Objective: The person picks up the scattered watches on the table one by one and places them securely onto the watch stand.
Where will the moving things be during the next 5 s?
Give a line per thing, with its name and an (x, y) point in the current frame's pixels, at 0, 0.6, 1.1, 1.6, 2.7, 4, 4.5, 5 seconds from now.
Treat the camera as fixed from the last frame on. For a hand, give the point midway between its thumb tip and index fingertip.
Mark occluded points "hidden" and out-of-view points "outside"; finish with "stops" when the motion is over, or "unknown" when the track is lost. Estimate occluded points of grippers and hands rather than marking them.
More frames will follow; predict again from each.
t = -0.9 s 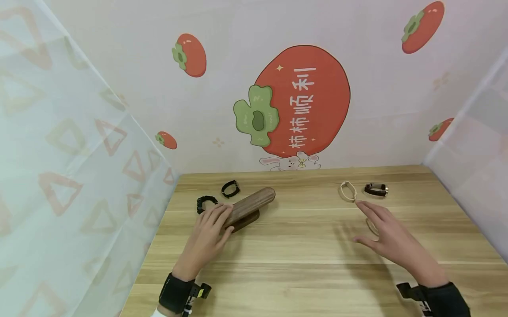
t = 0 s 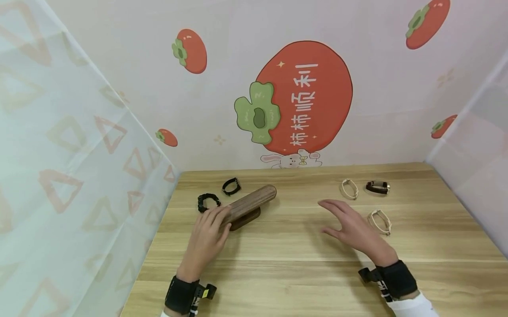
left hand: (226, 217) (225, 219) (220, 223) (212, 223) (205, 224) (208, 224) (215, 219) (223, 212)
right hand: (319, 218) (297, 213) (286, 210) (278, 203) (270, 193) (267, 194) (274, 192) (284, 189)

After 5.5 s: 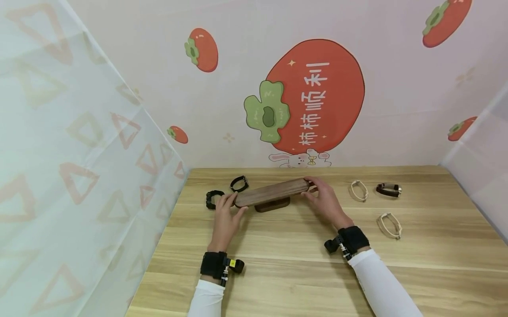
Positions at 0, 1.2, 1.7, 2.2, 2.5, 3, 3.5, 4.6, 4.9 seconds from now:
wooden watch stand: (272, 193) (288, 187) (293, 187) (296, 186) (299, 186) stops
left hand: (239, 201) (254, 191) (259, 188) (263, 187) (265, 187) stops
right hand: (300, 186) (317, 184) (324, 184) (327, 184) (329, 184) (331, 185) (331, 185) (347, 182) (351, 182)

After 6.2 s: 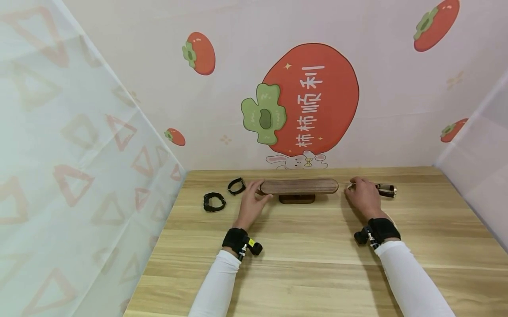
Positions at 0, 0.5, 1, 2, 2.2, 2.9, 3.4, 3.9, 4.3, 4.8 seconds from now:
cream wristwatch: (348, 186) (348, 187) (348, 186) (345, 185) (344, 185) (341, 186) (338, 187) stops
right hand: (347, 186) (347, 187) (345, 184) (341, 183) (341, 184) (339, 185) (335, 185) stops

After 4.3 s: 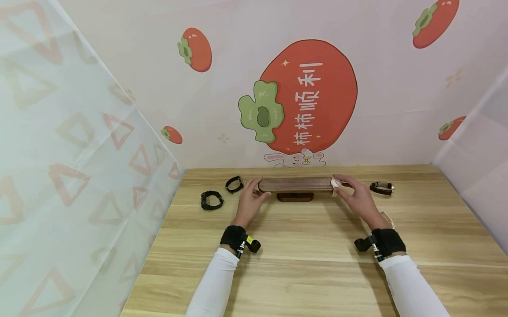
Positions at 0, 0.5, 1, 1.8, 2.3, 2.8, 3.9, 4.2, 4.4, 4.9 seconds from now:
cream wristwatch: (335, 184) (334, 184) (333, 184) (329, 184) (331, 185) (329, 185) (322, 184) (320, 184) stops
right hand: (332, 183) (332, 183) (330, 183) (325, 183) (327, 184) (326, 185) (318, 184) (317, 185) stops

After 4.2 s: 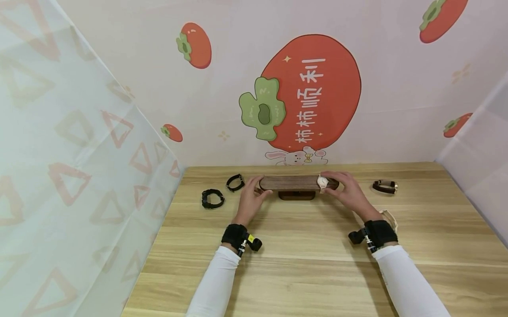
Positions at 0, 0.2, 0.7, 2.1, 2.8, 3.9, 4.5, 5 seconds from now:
cream wristwatch: (322, 183) (321, 183) (319, 183) (310, 182) (306, 182) stops
left hand: (265, 183) (265, 183) (265, 183) (265, 184) (265, 183) (265, 184) (258, 185) (256, 196)
right hand: (319, 184) (318, 184) (315, 184) (307, 183) (303, 183) (301, 183) (308, 183) (327, 191)

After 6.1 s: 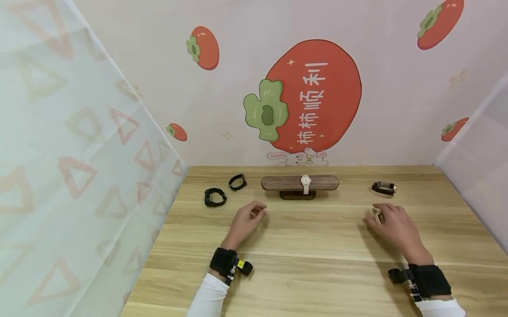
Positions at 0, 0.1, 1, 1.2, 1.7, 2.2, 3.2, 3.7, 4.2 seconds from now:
cream wristwatch: (379, 217) (379, 217) (380, 214) (381, 213) (379, 212) (372, 210) (364, 201) (359, 198) (355, 196)
left hand: (263, 210) (263, 211) (263, 213) (263, 213) (263, 214) (262, 212) (263, 195) (262, 189) (262, 186)
right hand: (367, 213) (367, 214) (375, 215) (376, 215) (374, 214) (368, 212) (358, 202) (353, 201) (349, 198)

